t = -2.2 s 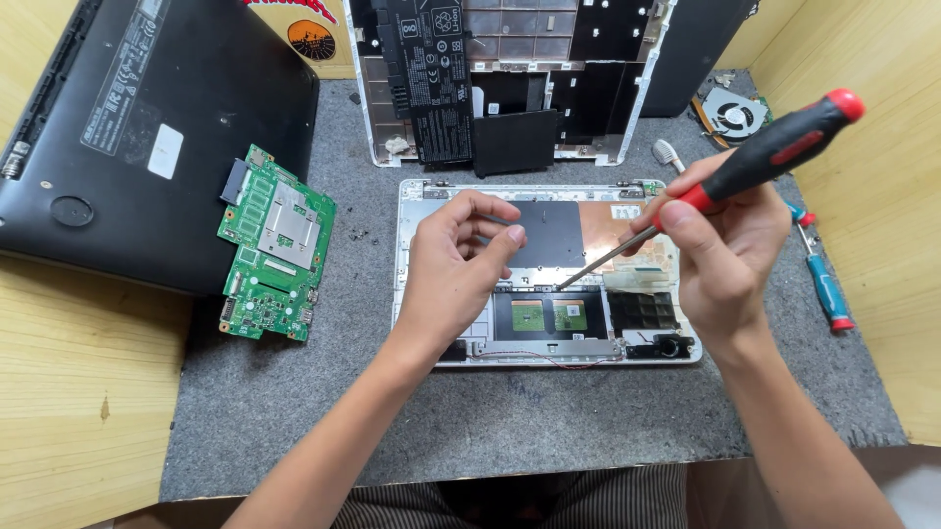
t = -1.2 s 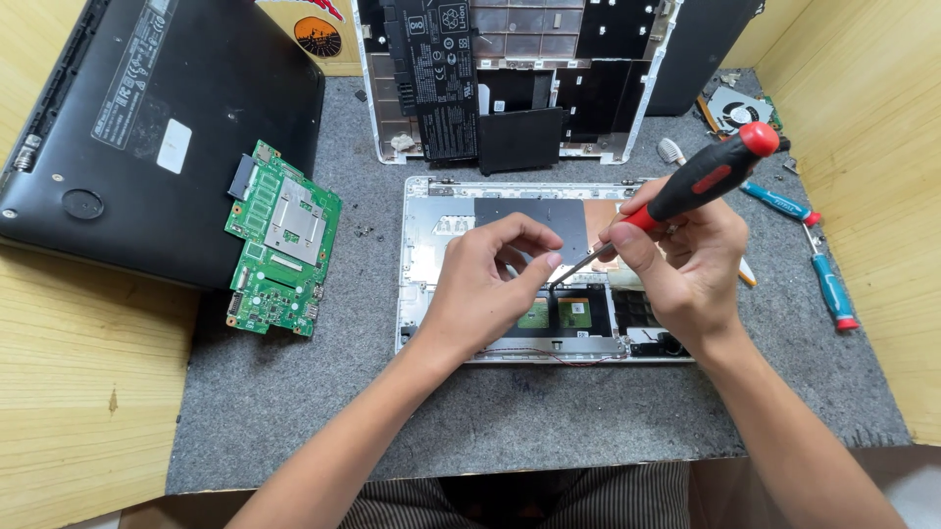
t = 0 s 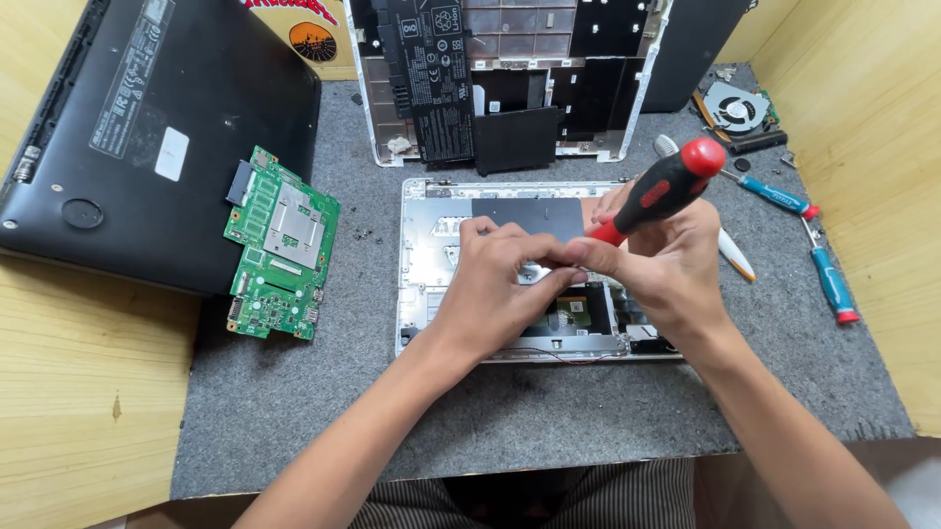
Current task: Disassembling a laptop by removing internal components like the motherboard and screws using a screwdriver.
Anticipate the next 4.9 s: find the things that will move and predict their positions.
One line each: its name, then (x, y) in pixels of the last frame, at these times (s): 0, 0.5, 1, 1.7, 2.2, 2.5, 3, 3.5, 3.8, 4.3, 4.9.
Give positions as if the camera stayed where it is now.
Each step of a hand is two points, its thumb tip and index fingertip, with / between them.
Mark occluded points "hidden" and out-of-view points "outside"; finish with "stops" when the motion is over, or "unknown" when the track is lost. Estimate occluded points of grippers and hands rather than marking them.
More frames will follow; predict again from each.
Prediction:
red and black screwdriver: (632, 215) (625, 212) (650, 214) (739, 170) (734, 171) (712, 186) (729, 200) (722, 202) (720, 206) (719, 211) (710, 199)
tiny screw: hidden hidden hidden hidden hidden hidden (519, 221) (517, 223) (518, 222) (516, 219) (521, 252)
left hand: (578, 272)/(583, 263) (579, 272)/(574, 265) (537, 233)/(548, 222) (360, 234)/(363, 229) (399, 211)/(392, 224) (487, 203)/(483, 216) (512, 213)/(509, 237) (512, 215)/(509, 236) (511, 215)/(511, 233) (511, 214)/(511, 228) (496, 209)/(497, 217)
right hand: (570, 251)/(588, 217) (566, 247)/(591, 216) (573, 238)/(613, 223) (683, 151)/(696, 158) (664, 177)/(687, 160) (649, 190)/(670, 177) (672, 197)/(704, 180) (662, 202)/(693, 185) (657, 204)/(686, 187) (657, 205)/(686, 194) (648, 203)/(673, 187)

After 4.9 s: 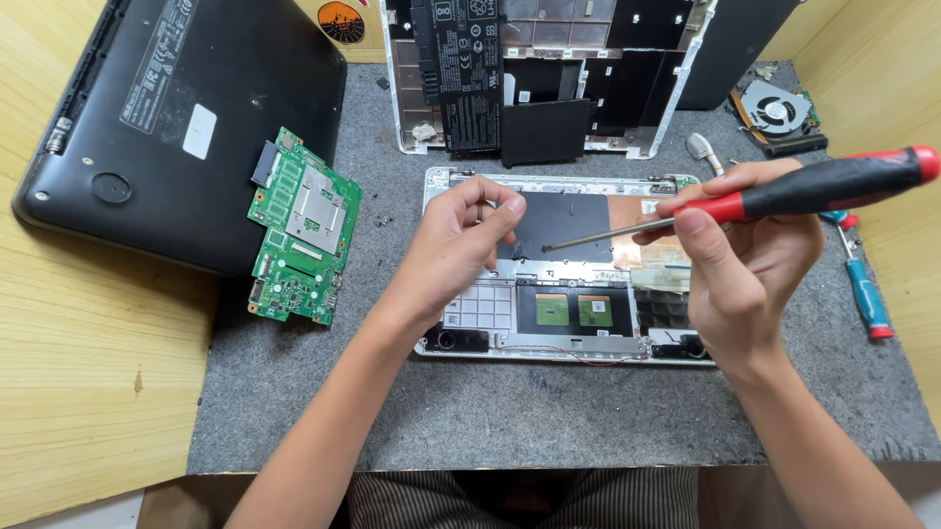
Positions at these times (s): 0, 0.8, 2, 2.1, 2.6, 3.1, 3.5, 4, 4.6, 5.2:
red and black screwdriver: (750, 203) (665, 221) (595, 201) (581, 205) (574, 193) (568, 195) (565, 190) (557, 191) (573, 206) (695, 149)
tiny screw: (545, 248) (521, 282) hidden hidden hidden hidden hidden hidden hidden hidden
left hand: (521, 203)/(521, 211) (527, 239)/(531, 244) (531, 263)/(549, 268) (532, 264)/(548, 265) (545, 260)/(532, 256) (547, 260)/(546, 259) (544, 259)/(538, 257) (536, 259)/(547, 258) (537, 263)/(541, 263) (337, 194)/(357, 180)
right hand: (683, 204)/(710, 188) (601, 237)/(624, 218) (548, 239)/(524, 187) (562, 246)/(523, 187) (530, 243)/(532, 190) (558, 231)/(542, 168) (546, 236)/(538, 186) (549, 227)/(532, 196) (523, 242)/(557, 222) (685, 139)/(644, 129)

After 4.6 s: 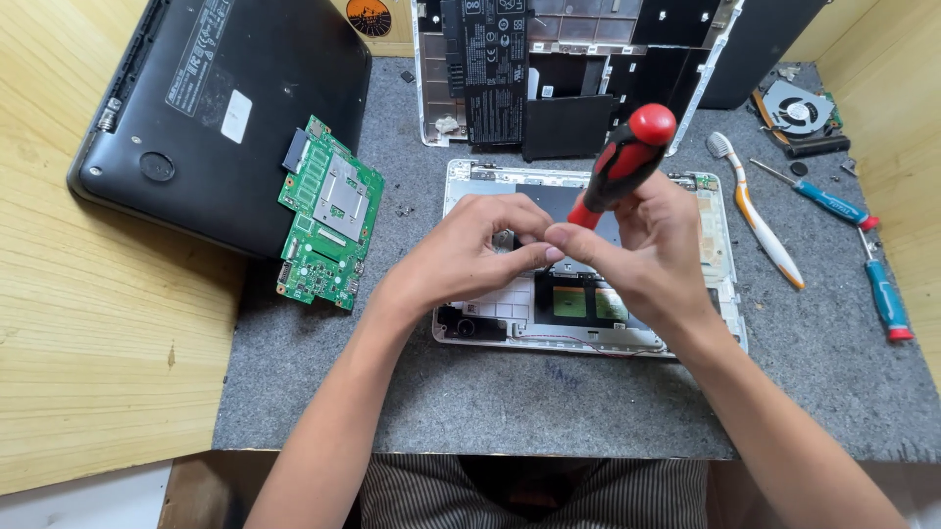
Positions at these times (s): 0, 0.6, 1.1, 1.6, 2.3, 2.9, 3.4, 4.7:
red and black screwdriver: (600, 195) (725, 140) (731, 147) (818, 125) (772, 150) (755, 168) (755, 186) (871, 142)
left hand: (562, 251)/(564, 252) (364, 182)/(383, 169) (389, 184)/(383, 198) (415, 169)/(396, 173) (557, 192)/(544, 238) (562, 197)/(551, 242) (558, 198)/(538, 237) (405, 155)/(394, 166)
right hand: (548, 230)/(583, 211) (717, 130)/(673, 121) (711, 128)/(673, 132) (811, 92)/(778, 98) (754, 147)/(755, 141) (733, 167)/(740, 159) (709, 184)/(738, 173) (893, 100)/(877, 112)

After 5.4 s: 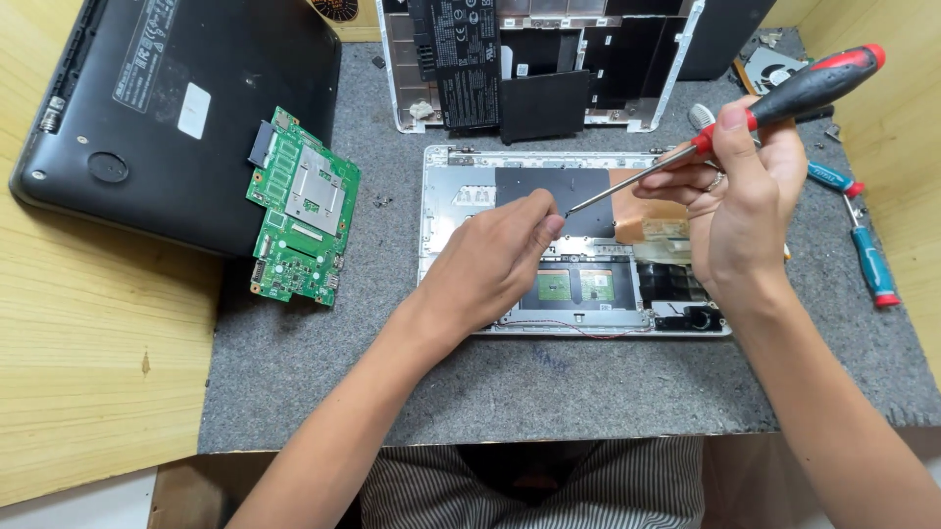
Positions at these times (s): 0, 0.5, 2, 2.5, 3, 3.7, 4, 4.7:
red and black screwdriver: (738, 125) (740, 125) (785, 160) (778, 153) stops
green motherboard: (303, 209) (303, 209) (303, 209) (303, 209) (319, 222) (324, 238) (317, 223) (315, 229)
left hand: (556, 221)/(536, 238) (568, 231)/(565, 217) (378, 171)/(377, 176) (277, 277)/(265, 296) (290, 282)/(283, 302) (365, 398)/(364, 403) (373, 256)/(386, 264) (299, 291)/(299, 291)
right hand: (727, 108)/(725, 121) (728, 109)/(727, 123) (783, 175)/(808, 160) (707, 227)/(708, 231) (704, 213)/(703, 219) (693, 200)/(689, 201) (683, 201)/(681, 205) (676, 204)/(672, 205)

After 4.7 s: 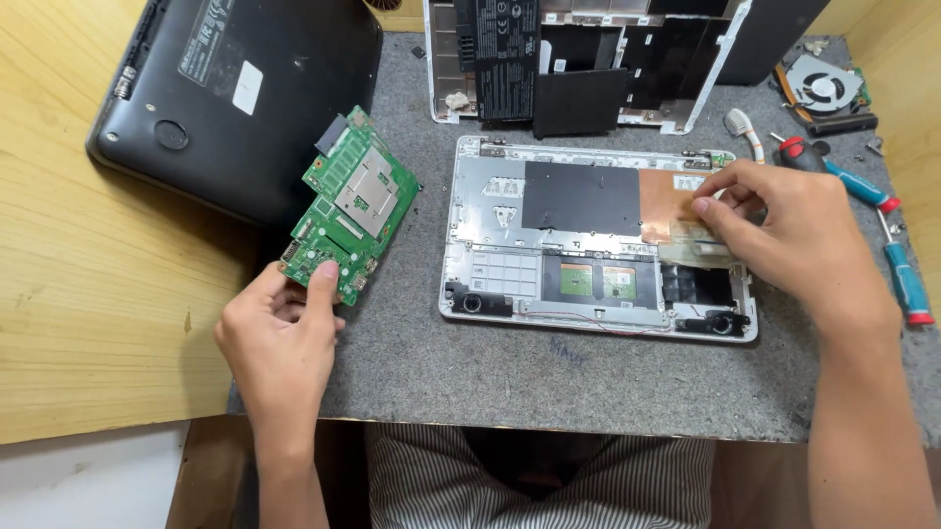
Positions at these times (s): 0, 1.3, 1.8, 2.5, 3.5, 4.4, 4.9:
green motherboard: (350, 206) (537, 64) (508, 78) (512, 89) (610, 161) (696, 191) (620, 156)
left hand: (330, 264)/(330, 265) (456, 75)/(413, 134) (438, 109)/(429, 133) (445, 114)/(436, 142) (535, 191)/(517, 201) (678, 197)/(687, 171) (612, 155)/(576, 135)
right hand: (704, 205)/(699, 206) (759, 196)/(760, 210) (749, 236)/(750, 217) (755, 223)/(747, 229) (682, 132)/(688, 150) (736, 121)/(718, 116) (698, 261)/(710, 271)

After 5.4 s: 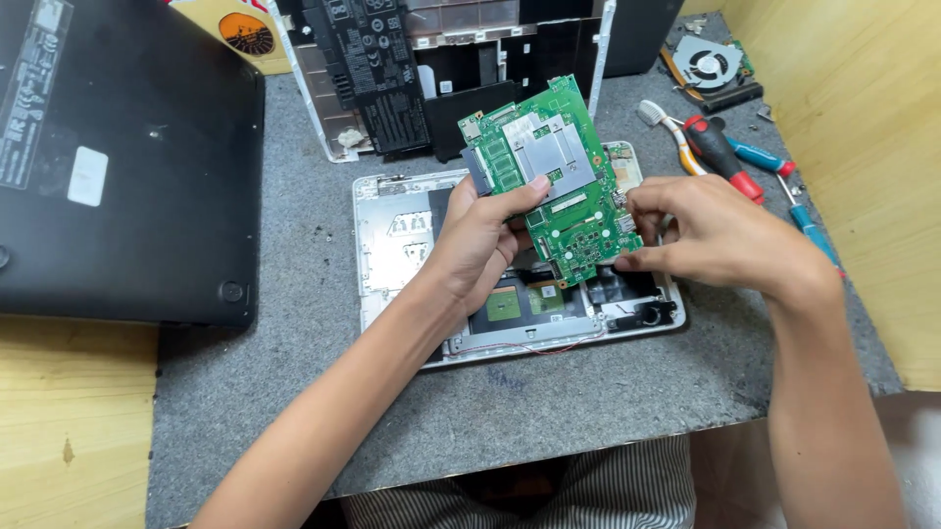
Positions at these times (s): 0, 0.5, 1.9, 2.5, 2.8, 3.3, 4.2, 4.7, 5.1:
green motherboard: (548, 181) (582, 182) (592, 194) (591, 189) (590, 187) (597, 187) (605, 184) (610, 185) (615, 194)
left hand: (546, 182)/(521, 162) (574, 175)/(556, 163) (582, 194)/(579, 173) (581, 192)/(580, 167) (582, 191)/(580, 171) (591, 198)/(587, 183) (592, 199)/(591, 173) (598, 201)/(600, 180) (602, 204)/(604, 175)
right hand: (615, 265)/(639, 249) (630, 245)/(630, 238) (639, 255)/(659, 196) (632, 249)/(668, 173) (617, 239)/(621, 238) (620, 216)/(623, 215) (615, 222)/(655, 175) (623, 225)/(675, 171) (618, 234)/(673, 174)

